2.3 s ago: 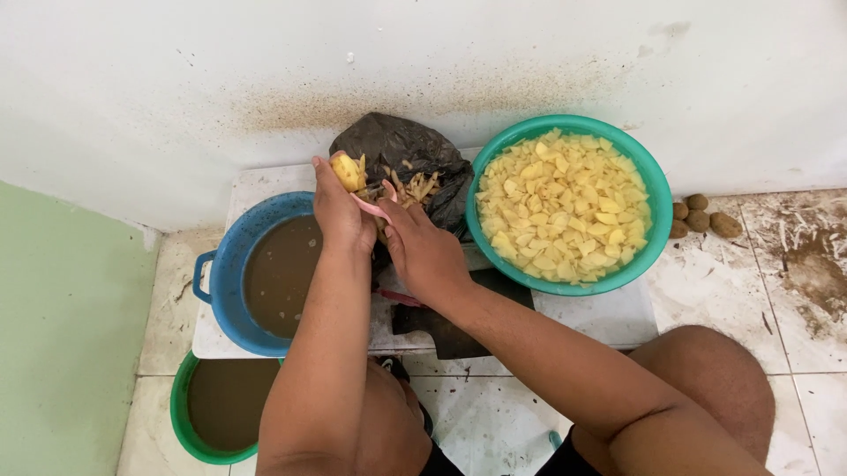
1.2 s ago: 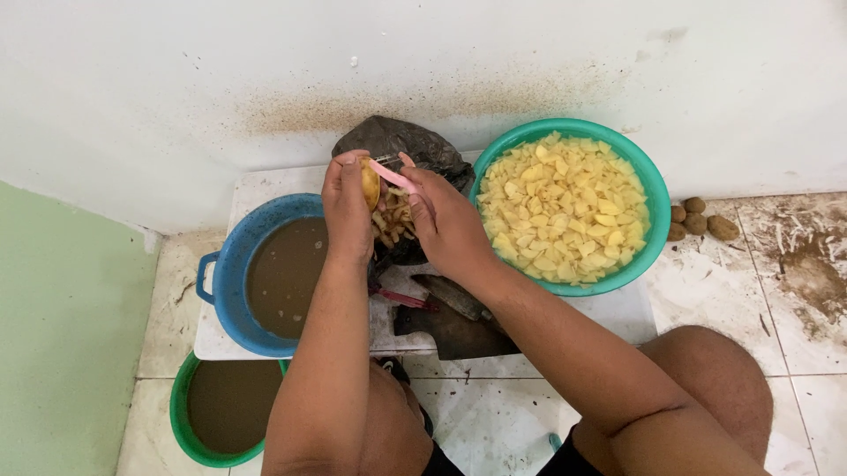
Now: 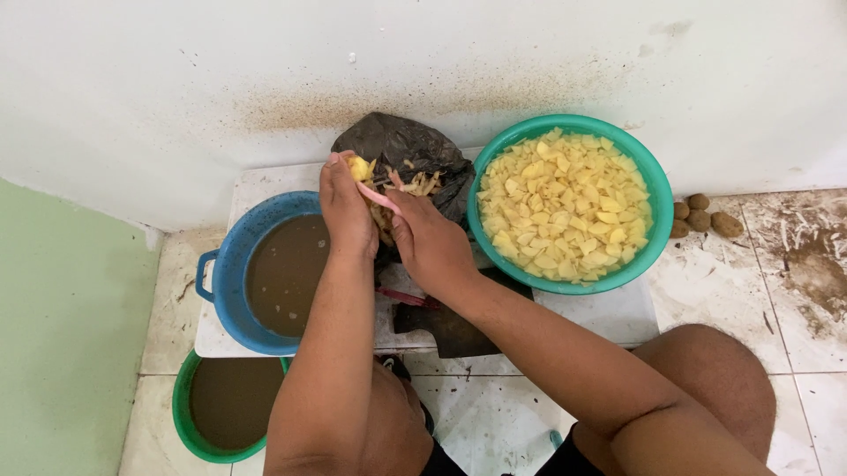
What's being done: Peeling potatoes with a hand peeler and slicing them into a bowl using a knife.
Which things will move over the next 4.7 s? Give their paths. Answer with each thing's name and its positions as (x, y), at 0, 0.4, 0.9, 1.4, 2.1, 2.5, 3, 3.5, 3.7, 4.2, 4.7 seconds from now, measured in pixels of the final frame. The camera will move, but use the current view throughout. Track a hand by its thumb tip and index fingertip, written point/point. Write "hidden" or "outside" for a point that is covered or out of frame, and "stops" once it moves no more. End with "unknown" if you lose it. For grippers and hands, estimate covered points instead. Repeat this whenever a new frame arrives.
partly peeled potato: (360, 173) (349, 175) (345, 172) (345, 184) (360, 185) (373, 186) (374, 182) (374, 183) (375, 183) (376, 181) (363, 174)
pink hand peeler: (381, 200) (374, 213) (380, 209) (391, 186) (389, 185) (390, 182) (390, 184) (389, 188) (390, 188) (390, 189) (384, 199)
left hand: (331, 161)/(350, 153) (318, 163)/(342, 157) (317, 159)/(336, 148) (318, 166)/(340, 155) (329, 164)/(358, 160) (349, 168)/(372, 161) (344, 164)/(369, 154) (343, 167)/(367, 158) (343, 167)/(366, 157) (346, 168)/(367, 159) (340, 165)/(357, 154)
right hand: (397, 216)/(387, 187) (390, 231)/(379, 204) (400, 221)/(387, 202) (407, 196)/(396, 170) (408, 195)/(396, 169) (412, 197)/(400, 170) (409, 201)/(397, 172) (406, 205)/(397, 177) (408, 204)/(399, 176) (408, 204)/(399, 176) (402, 217)/(392, 188)

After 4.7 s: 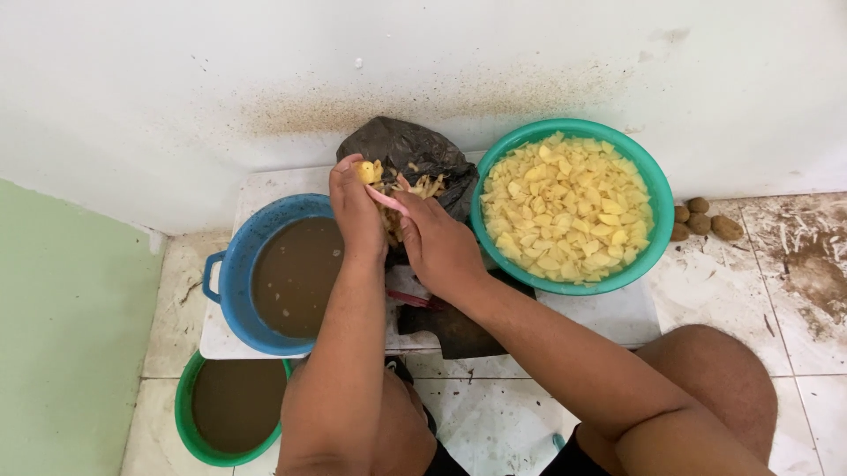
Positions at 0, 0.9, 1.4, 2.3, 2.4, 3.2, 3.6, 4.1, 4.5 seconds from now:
partly peeled potato: (368, 176) (361, 175) (356, 179) (370, 193) (372, 191) (386, 193) (387, 189) (389, 192) (374, 182)
pink hand peeler: (389, 201) (385, 212) (386, 225) (423, 199) (413, 188) (403, 190) (398, 192) (399, 193) (392, 199)
left hand: (346, 167)/(362, 157) (336, 171)/(343, 162) (326, 166)/(332, 157) (343, 169)/(374, 166) (353, 169)/(370, 166) (356, 173)/(384, 165) (352, 176)/(380, 166) (356, 177)/(383, 169) (347, 175)/(373, 165)
right hand: (407, 218)/(397, 190) (398, 229)/(389, 200) (398, 233)/(389, 211) (442, 205)/(425, 183) (429, 197)/(411, 173) (421, 203)/(408, 173) (416, 207)/(404, 178) (414, 210)/(403, 182) (409, 219)/(402, 187)

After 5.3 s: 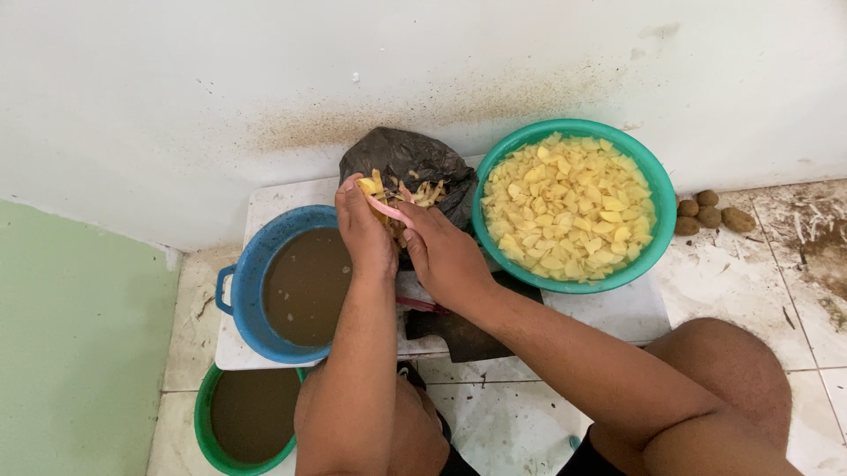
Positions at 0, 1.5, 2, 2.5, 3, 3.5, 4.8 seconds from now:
partly peeled potato: (369, 190) (346, 194) (365, 194) (381, 199) (370, 187) (362, 190) (342, 198)
pink hand peeler: (392, 212) (394, 219) (401, 195) (401, 198) (392, 207) (388, 221) (409, 204)
left hand: (351, 187)/(361, 176) (317, 186)/(322, 176) (334, 172)/(359, 156) (357, 175)/(380, 160) (347, 178)/(371, 165) (332, 180)/(357, 168) (307, 186)/(342, 175)
right hand: (409, 228)/(398, 199) (411, 228)/(398, 213) (421, 201)/(408, 174) (422, 208)/(407, 181) (410, 228)/(402, 197) (401, 235)/(391, 207) (427, 213)/(413, 205)

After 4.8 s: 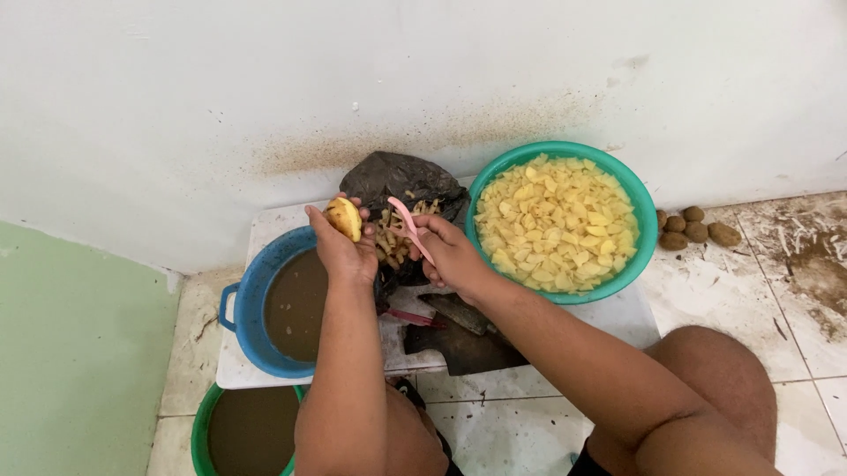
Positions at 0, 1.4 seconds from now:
partly peeled potato: (344, 218) (372, 226)
left hand: (311, 207)/(345, 197) (350, 199)/(381, 200)
right hand: (425, 231)/(411, 223) (429, 218)/(413, 196)

